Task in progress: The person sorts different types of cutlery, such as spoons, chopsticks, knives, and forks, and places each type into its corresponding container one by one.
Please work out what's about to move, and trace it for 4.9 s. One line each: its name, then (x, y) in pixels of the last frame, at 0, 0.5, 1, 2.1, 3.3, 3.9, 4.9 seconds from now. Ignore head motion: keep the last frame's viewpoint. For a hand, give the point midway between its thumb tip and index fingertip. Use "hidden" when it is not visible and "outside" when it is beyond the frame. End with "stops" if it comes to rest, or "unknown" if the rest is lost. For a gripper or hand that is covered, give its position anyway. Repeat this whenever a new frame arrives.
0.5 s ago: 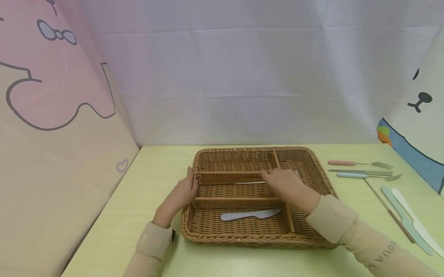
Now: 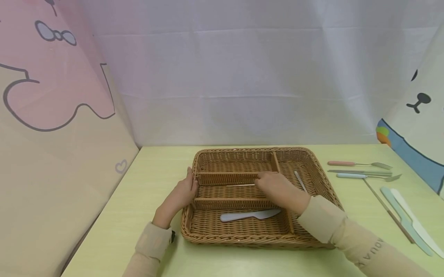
metal chopstick with brown handle: (253, 185) (247, 190) (247, 193) (248, 198) stops
metal chopstick with brown handle: (386, 209) (386, 209) (386, 209) (386, 209) (386, 209) hidden (365, 181)
right hand: (261, 188) (255, 198) (255, 199) (259, 190) (292, 171) (319, 175) (370, 195)

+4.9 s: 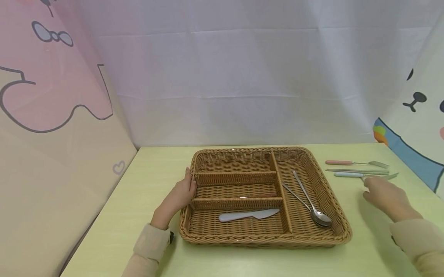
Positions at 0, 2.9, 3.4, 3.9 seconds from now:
metal chopstick with brown handle: (363, 180) hidden (359, 188) (341, 179)

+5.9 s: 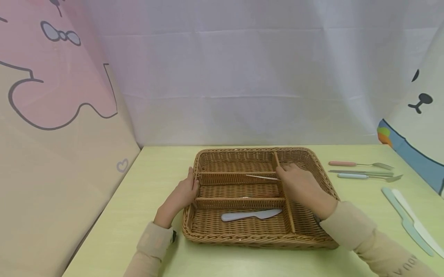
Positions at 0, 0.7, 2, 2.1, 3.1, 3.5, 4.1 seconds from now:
metal chopstick with brown handle: (275, 178) (262, 183) (251, 192) stops
right hand: (282, 180) (271, 188) (258, 198) (258, 198) (260, 190) (264, 179) (281, 167)

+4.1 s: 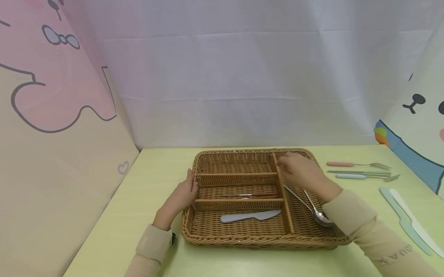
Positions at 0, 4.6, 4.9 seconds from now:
mint green plastic knife: (404, 221) (380, 196) (371, 190)
right hand: (279, 168) (372, 194) (365, 190)

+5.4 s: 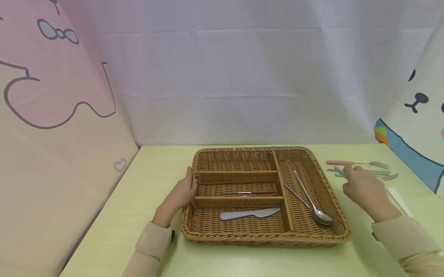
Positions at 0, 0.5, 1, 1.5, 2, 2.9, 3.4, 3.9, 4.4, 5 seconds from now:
mint green plastic knife: (356, 183) (338, 182) (322, 185) (305, 188) (284, 191) (262, 211) (255, 214) (253, 217) stops
right hand: (344, 178) (326, 178) (305, 177) (283, 184) (263, 193) (250, 222) (252, 227) (248, 230) (249, 229) (261, 212)

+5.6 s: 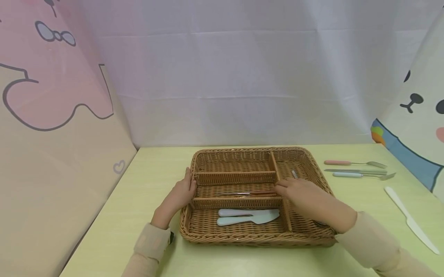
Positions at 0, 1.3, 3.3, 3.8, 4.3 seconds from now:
right hand: (283, 192) (351, 181) unknown

